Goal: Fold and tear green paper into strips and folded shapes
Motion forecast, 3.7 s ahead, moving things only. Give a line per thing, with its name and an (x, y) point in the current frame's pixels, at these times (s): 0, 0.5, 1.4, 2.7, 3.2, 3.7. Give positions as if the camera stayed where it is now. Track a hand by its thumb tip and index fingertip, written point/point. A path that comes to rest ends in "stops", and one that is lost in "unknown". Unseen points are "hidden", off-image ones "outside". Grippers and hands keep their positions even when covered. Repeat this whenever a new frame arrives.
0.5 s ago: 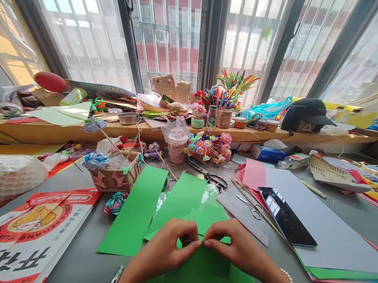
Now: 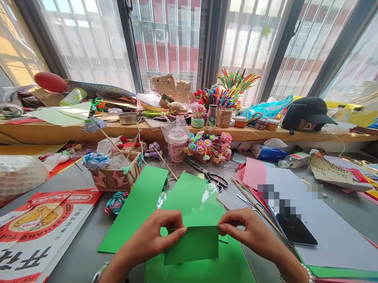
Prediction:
small folded green paper rectangle: (193, 244) (200, 254) (200, 256) (202, 252) (213, 222) (212, 242)
left hand: (187, 228)/(177, 239) (197, 240)/(194, 247) (199, 243)/(196, 248) (198, 235)/(197, 243) (185, 208)/(187, 213) (207, 229)/(198, 245)
right hand: (220, 226)/(217, 235) (207, 238)/(204, 245) (205, 241)/(204, 248) (211, 239)/(209, 242) (218, 215)/(221, 222) (211, 218)/(215, 228)

